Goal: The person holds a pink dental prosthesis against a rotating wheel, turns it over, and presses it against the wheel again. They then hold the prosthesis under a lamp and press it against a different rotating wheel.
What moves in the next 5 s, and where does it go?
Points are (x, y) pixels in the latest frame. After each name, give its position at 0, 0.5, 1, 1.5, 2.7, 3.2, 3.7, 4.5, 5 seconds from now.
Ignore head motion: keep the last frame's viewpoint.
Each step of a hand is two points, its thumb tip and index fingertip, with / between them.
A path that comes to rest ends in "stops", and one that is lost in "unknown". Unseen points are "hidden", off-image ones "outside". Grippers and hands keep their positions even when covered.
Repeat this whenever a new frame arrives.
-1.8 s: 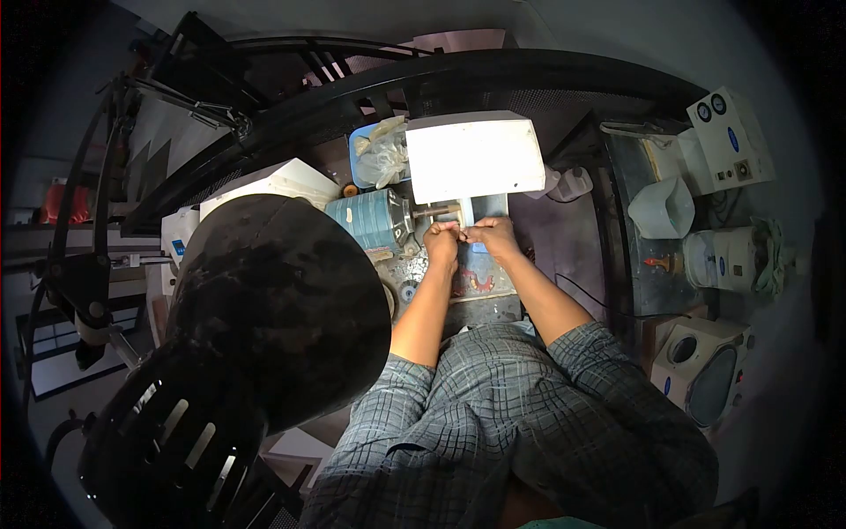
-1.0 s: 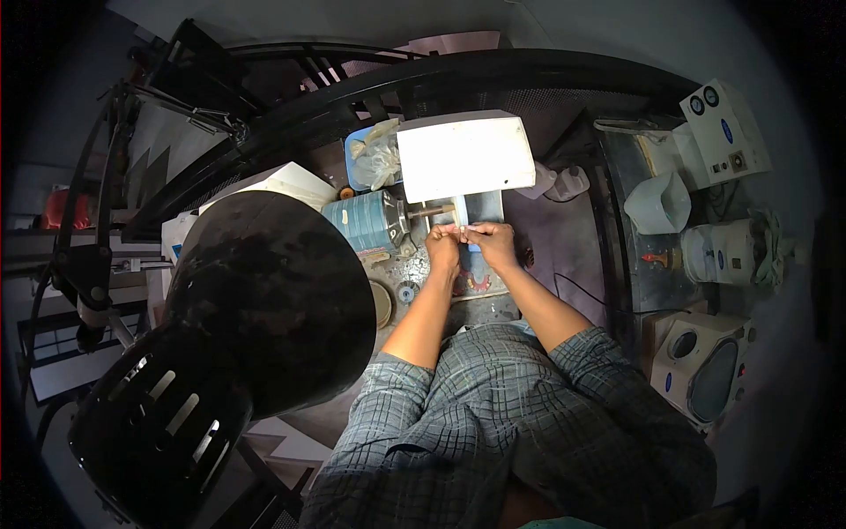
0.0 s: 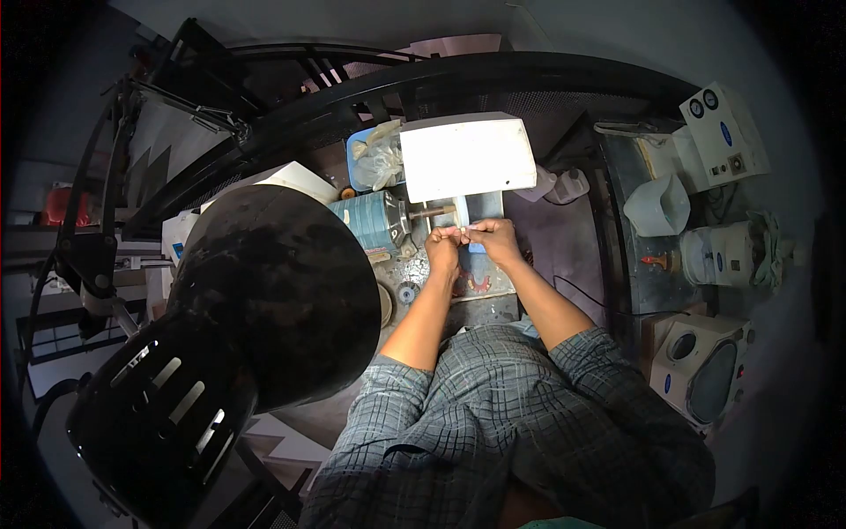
pink dental prosthesis: (463, 233) (463, 233) (464, 233) (455, 232) (407, 321) (408, 313) (419, 301) (417, 307) (443, 257)
left hand: (457, 227)/(454, 226) (457, 226)/(454, 226) (456, 226)/(454, 224) (448, 229)/(448, 225) (395, 321)/(398, 312) (403, 315)/(397, 303) (425, 313)/(414, 295) (415, 308)/(414, 298) (436, 262)/(436, 261)
right hand: (469, 229)/(469, 229) (469, 228)/(470, 230) (468, 227)/(469, 227) (462, 230)/(461, 230) (424, 318)/(417, 313) (431, 314)/(429, 308) (439, 317)/(433, 305) (439, 307)/(434, 298) (449, 256)/(444, 250)

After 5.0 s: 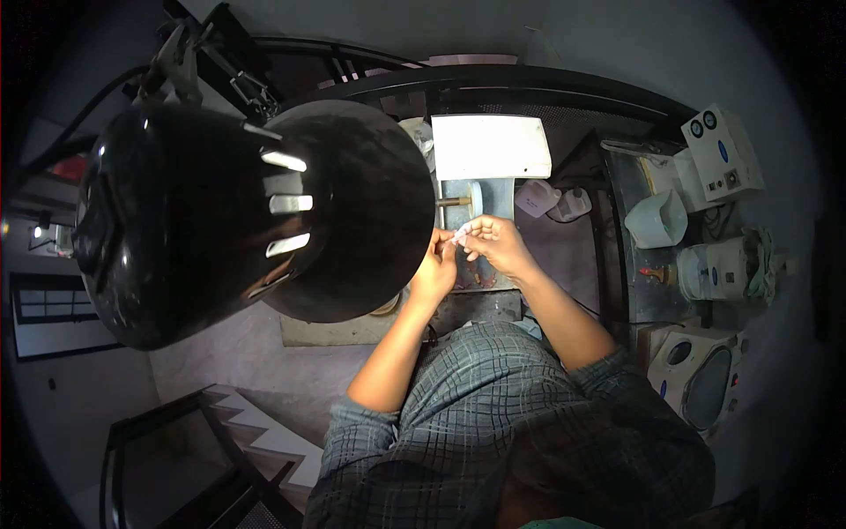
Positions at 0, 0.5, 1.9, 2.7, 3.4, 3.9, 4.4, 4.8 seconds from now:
pink dental prosthesis: (460, 235) (466, 228) stops
left hand: (453, 239)/(453, 238) (469, 225)/(468, 229) (469, 219)/(471, 226) (470, 218)/(473, 225) (472, 216)/(478, 223) (470, 218)/(471, 224) (464, 217)/(465, 222) (467, 219)/(471, 224)
right hand: (466, 235)/(461, 230) (476, 225)/(473, 226) stops

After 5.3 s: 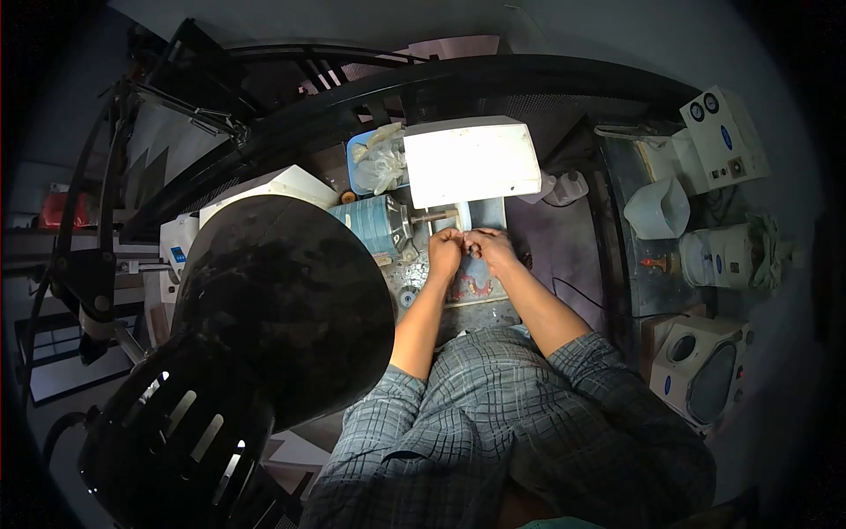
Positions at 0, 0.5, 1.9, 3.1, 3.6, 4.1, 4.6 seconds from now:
left hand: (460, 229)/(466, 234) (461, 230)/(467, 234) (457, 231)/(462, 235) (458, 249)/(460, 251) (457, 259)/(457, 260) (453, 250)/(454, 244) (468, 239)/(471, 238)

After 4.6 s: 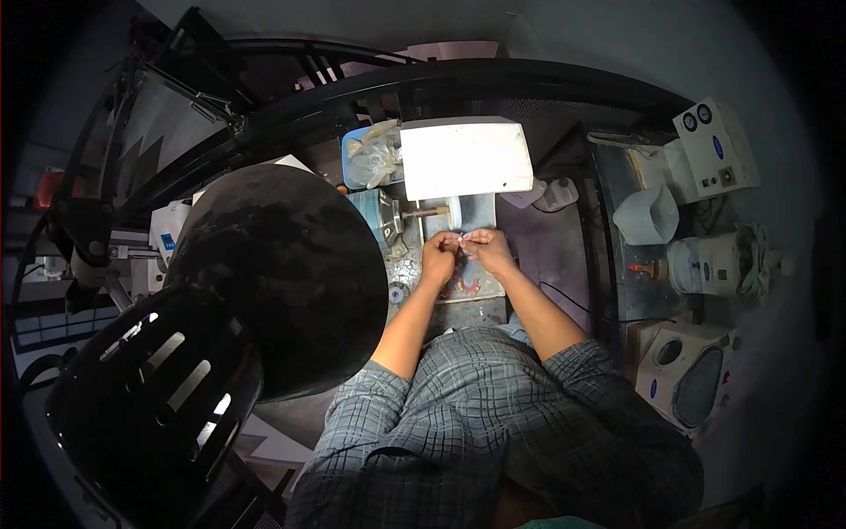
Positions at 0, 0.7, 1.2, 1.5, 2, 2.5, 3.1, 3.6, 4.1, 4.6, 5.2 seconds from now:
left hand: (458, 237)/(461, 236) (449, 227)/(451, 227) stops

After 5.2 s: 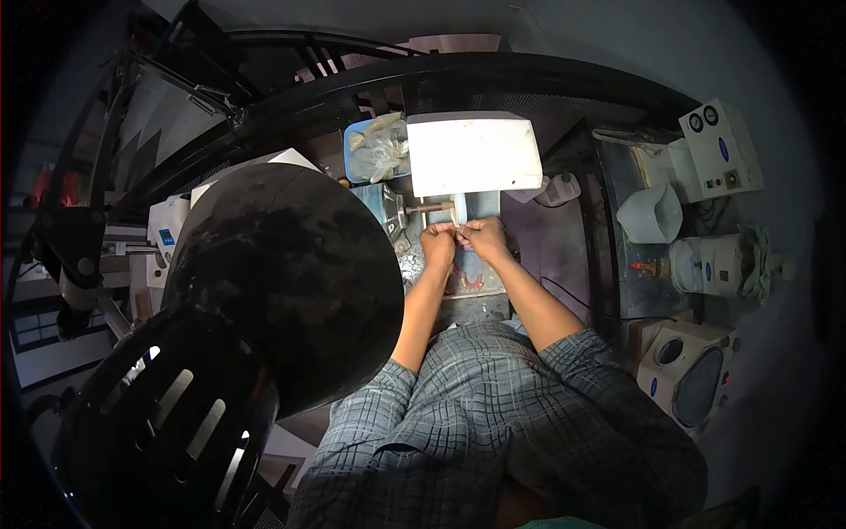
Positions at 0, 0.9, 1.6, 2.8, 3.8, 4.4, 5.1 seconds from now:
pink dental prosthesis: (455, 229) (458, 227) (455, 229) (458, 230) (456, 227) (441, 229) (428, 269)
left hand: (450, 222)/(451, 222) (455, 222)/(454, 221) (454, 222)/(453, 222) (454, 222)/(451, 223) (451, 222)/(450, 220) (437, 225)/(437, 226) (420, 277)/(417, 266)
right hand: (459, 224)/(457, 229) (461, 223)/(459, 227) (460, 223)/(459, 227) (461, 224)/(458, 225) (459, 222)/(457, 227) (449, 228)/(446, 229) (442, 275)/(434, 264)

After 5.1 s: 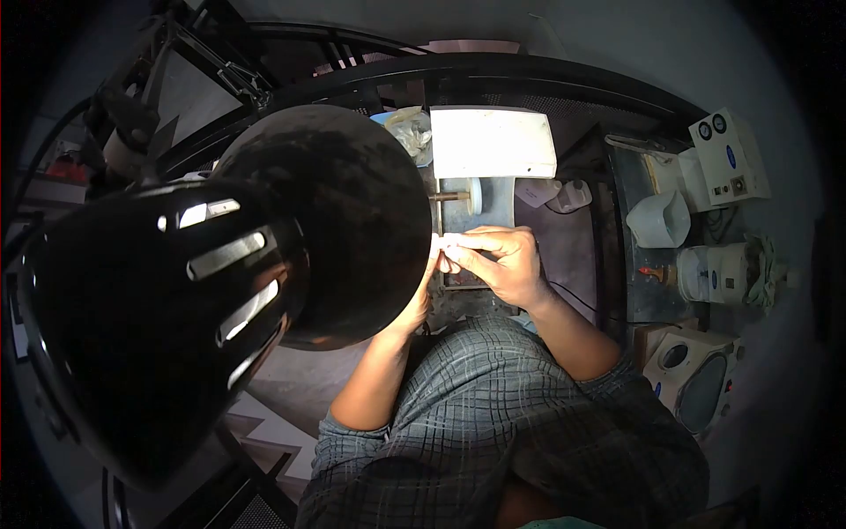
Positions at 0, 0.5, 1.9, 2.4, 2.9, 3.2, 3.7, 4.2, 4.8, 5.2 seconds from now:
pink dental prosthesis: (446, 242) (443, 256) (450, 255) (444, 254) (439, 257) (436, 256) (433, 260) (417, 268) (406, 268) (396, 268)
left hand: (438, 249)/(435, 238) (435, 258)/(436, 252) (442, 254)/(444, 252) (436, 252)/(435, 249) (431, 254)/(433, 252) (428, 254)/(430, 252) (426, 259)/(427, 256) (411, 267)/(412, 263) (401, 265)/(402, 262) (389, 267)/(390, 263)

